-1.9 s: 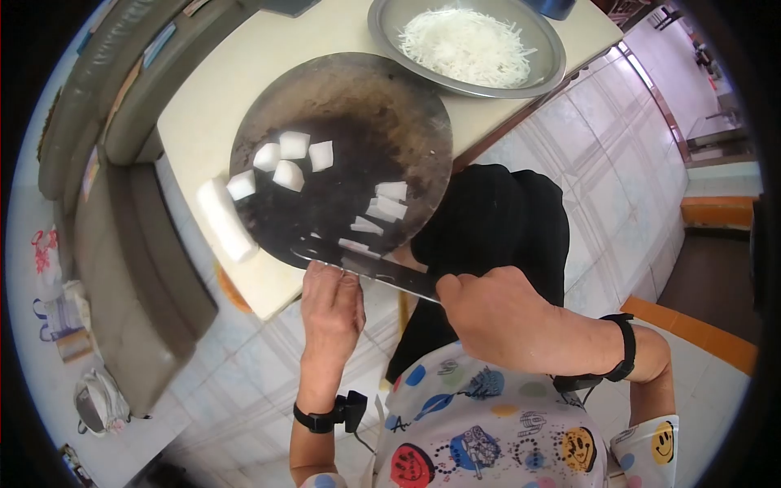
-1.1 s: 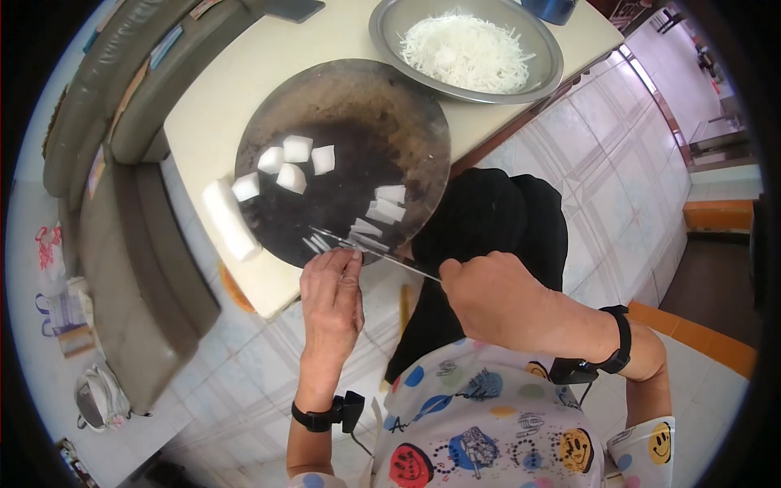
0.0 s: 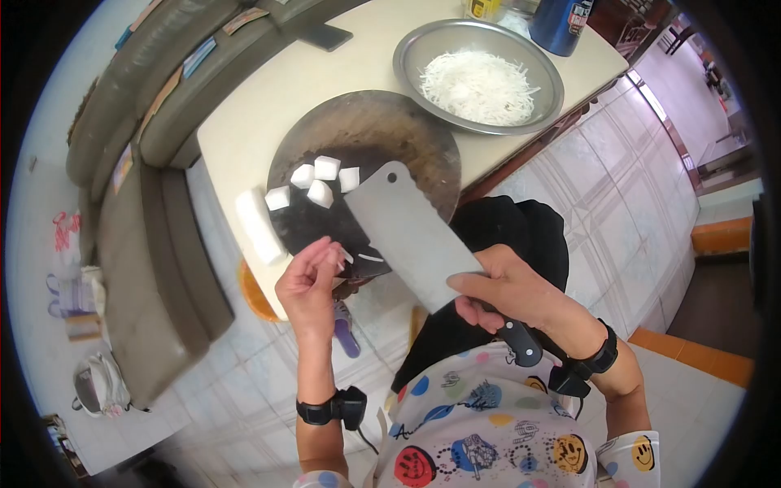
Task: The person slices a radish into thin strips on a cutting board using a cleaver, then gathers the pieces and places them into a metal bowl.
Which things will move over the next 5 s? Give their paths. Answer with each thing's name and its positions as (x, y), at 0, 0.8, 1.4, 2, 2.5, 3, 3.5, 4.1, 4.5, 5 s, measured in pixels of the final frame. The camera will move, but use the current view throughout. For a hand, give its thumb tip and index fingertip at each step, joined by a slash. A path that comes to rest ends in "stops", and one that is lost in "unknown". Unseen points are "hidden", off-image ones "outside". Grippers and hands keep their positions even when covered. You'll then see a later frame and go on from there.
steel cleaver with black handle: (415, 238) (442, 232) (446, 229) (425, 251) (412, 263) (367, 235) (382, 242) (354, 233) (389, 214) (402, 220)
left hand: (333, 256)/(327, 239) (359, 266)/(373, 252) (374, 252)/(382, 235) (371, 271)/(380, 253) (372, 272)/(379, 251) (374, 273)/(380, 256) (375, 273)/(379, 255) (374, 275)/(378, 257) (378, 270)/(382, 251) (362, 264)/(365, 246)
right hand: (454, 286)/(466, 312) (476, 279)/(485, 310) (479, 279)/(489, 310) (467, 293)/(477, 306) (471, 312)/(475, 302) (427, 292)/(433, 284) (441, 303)/(446, 295) (412, 289)/(414, 282) (432, 262)/(443, 269) (446, 265)/(457, 275)

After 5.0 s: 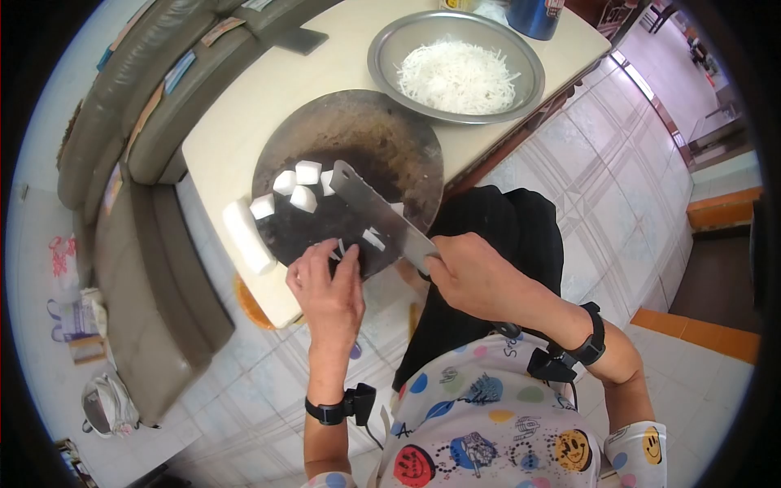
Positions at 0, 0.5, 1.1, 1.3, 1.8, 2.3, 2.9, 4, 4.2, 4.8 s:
steel cleaver with black handle: (384, 220) (382, 231) (353, 237) (353, 222) (354, 237) (359, 220) (350, 218) (428, 179) (436, 176) (450, 177)
small bunch of thin radish strips: (334, 251) (318, 248) (318, 248) (318, 248) (318, 248) (318, 248) (318, 248) (329, 245) stops
left hand: (349, 267)/(351, 248) (373, 262)/(374, 246) (372, 269)/(372, 251) (372, 267)/(373, 249) (372, 266)/(372, 252) (374, 265)/(374, 251) (372, 267)/(372, 254) (353, 261)/(353, 236) (372, 262)/(383, 240) (347, 262)/(350, 248)
right hand: (432, 262)/(445, 271) (440, 281)/(440, 271) (412, 294)/(413, 282) (402, 280)/(408, 269) (418, 291)/(418, 285) (412, 278)/(414, 273) (391, 272)/(395, 266) (462, 219)/(458, 230) (464, 221)/(461, 233) (478, 224)/(471, 240)

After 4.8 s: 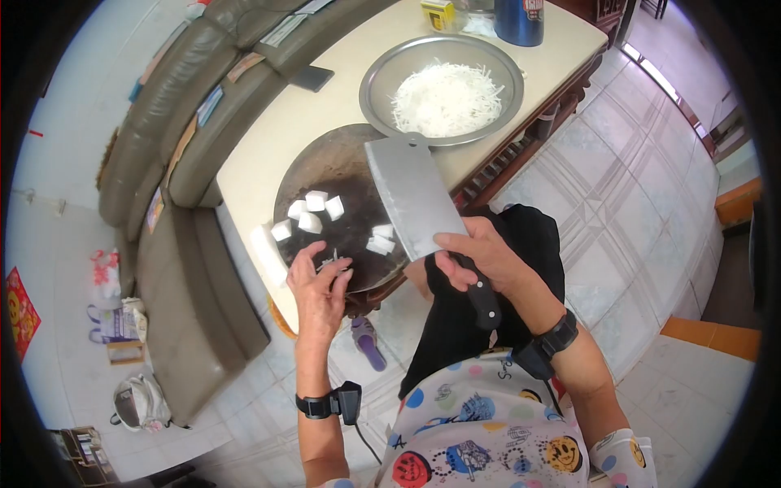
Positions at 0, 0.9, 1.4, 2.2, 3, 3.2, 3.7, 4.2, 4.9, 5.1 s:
steel cleaver with black handle: (415, 199) (412, 204) (398, 233) (387, 281) (382, 278) (365, 276) (379, 280) (380, 275) (386, 280) (378, 276)
thin white radish slice: (376, 248) (376, 248) (369, 262) hidden hidden hidden hidden hidden (370, 272) (365, 268)
left hand: (346, 276)/(346, 264) (358, 241)/(360, 233) (375, 276)/(372, 266) (373, 289)/(371, 277) stops
right hand: (442, 239)/(439, 253) (437, 243)/(434, 256) (444, 279)/(454, 281) (462, 324)/(457, 301) (451, 322)/(448, 309) (430, 319)/(429, 308) (449, 323)/(448, 313) (440, 314)/(441, 304) (440, 317)/(437, 306) (444, 310)/(442, 305)

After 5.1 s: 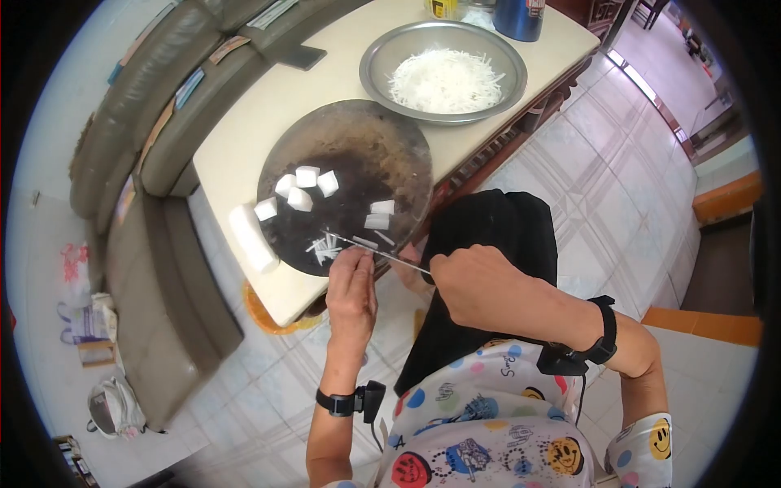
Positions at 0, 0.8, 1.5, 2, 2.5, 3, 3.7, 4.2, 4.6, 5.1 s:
steel cleaver with black handle: (382, 254) (388, 260) (393, 257) (389, 263) (382, 245) (450, 199) (454, 202) (452, 204) (481, 200) (531, 179)
small bunch of thin radish strips: (323, 248) (323, 248) (323, 248) (323, 248) (323, 248) (323, 248) (336, 244) (326, 238) (313, 227) (318, 182)
left hand: (369, 267)/(367, 255) (368, 267)/(366, 258) (369, 268)/(367, 256) (364, 267)/(362, 259) (332, 242)/(336, 223) (362, 243)/(359, 232) (339, 252)/(332, 238) (328, 247)/(321, 238) (314, 235)/(311, 228) (313, 183)/(312, 172)
right hand: (455, 290)/(453, 284) (450, 295)/(445, 285) (471, 295)/(466, 290) (454, 300)/(449, 292) (431, 291)/(447, 309) (478, 244)/(480, 258) (477, 249)/(477, 263) (475, 251)/(475, 265) (502, 253)/(505, 270) (545, 225)/(542, 243)

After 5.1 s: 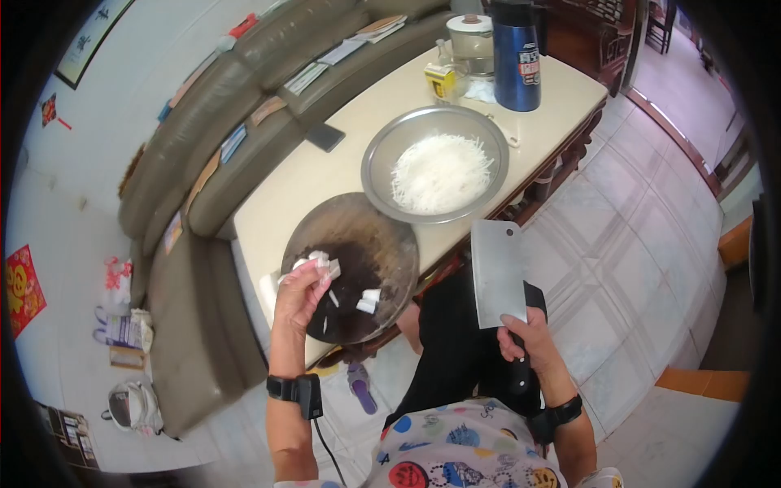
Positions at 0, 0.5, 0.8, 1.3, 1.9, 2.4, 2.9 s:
small bunch of thin radish strips: (325, 267) (401, 190) hidden hidden hidden hidden hidden
thin radish sliver: (333, 298) (333, 298) (333, 298) (333, 298) (329, 309) (325, 318) (319, 317)
left hand: (318, 271)/(319, 260) (396, 190)/(396, 180) (397, 202)/(401, 191) (328, 255)/(324, 241) (330, 293)/(324, 287) (326, 323)/(321, 313) (315, 319)/(313, 317)

